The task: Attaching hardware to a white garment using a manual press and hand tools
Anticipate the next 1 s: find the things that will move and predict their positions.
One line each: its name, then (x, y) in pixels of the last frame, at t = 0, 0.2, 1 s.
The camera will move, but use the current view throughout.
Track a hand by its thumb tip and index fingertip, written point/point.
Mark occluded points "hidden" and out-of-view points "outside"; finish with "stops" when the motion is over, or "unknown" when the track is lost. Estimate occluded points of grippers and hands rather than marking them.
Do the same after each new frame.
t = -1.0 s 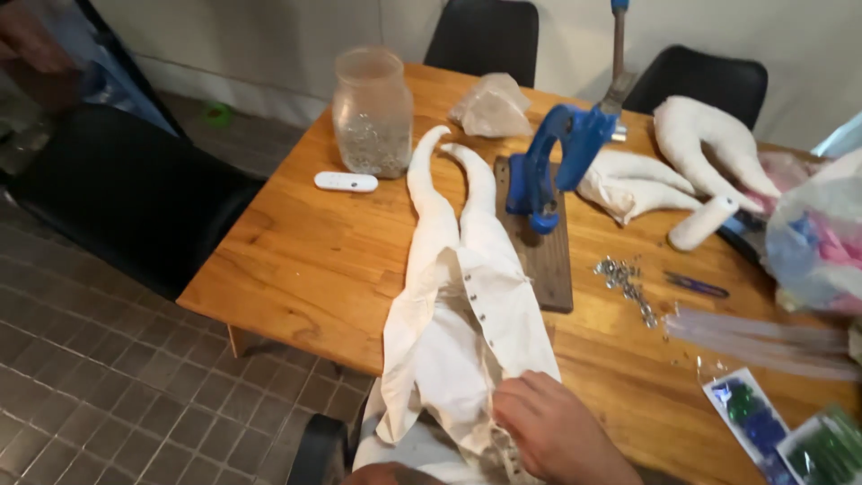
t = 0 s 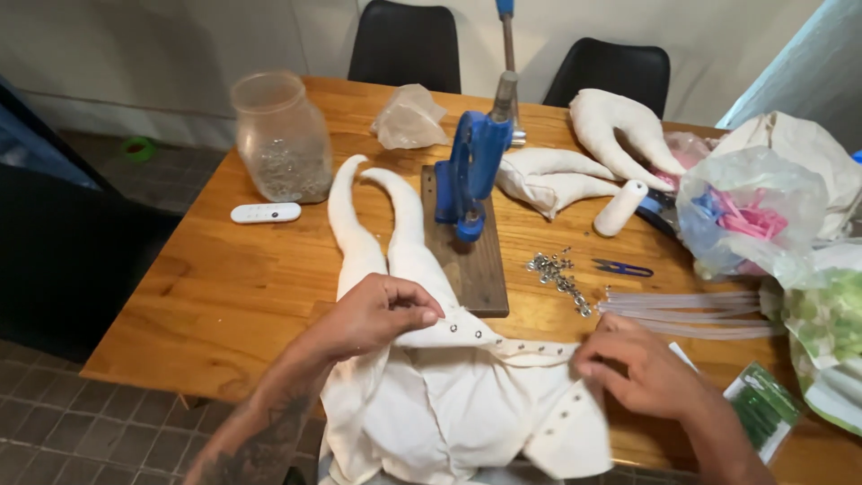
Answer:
left hand: (438, 316)/(440, 322) (435, 311)/(447, 316) (416, 312)/(428, 290)
right hand: (582, 365)/(579, 371) (586, 335)/(578, 338) (432, 321)/(423, 303)

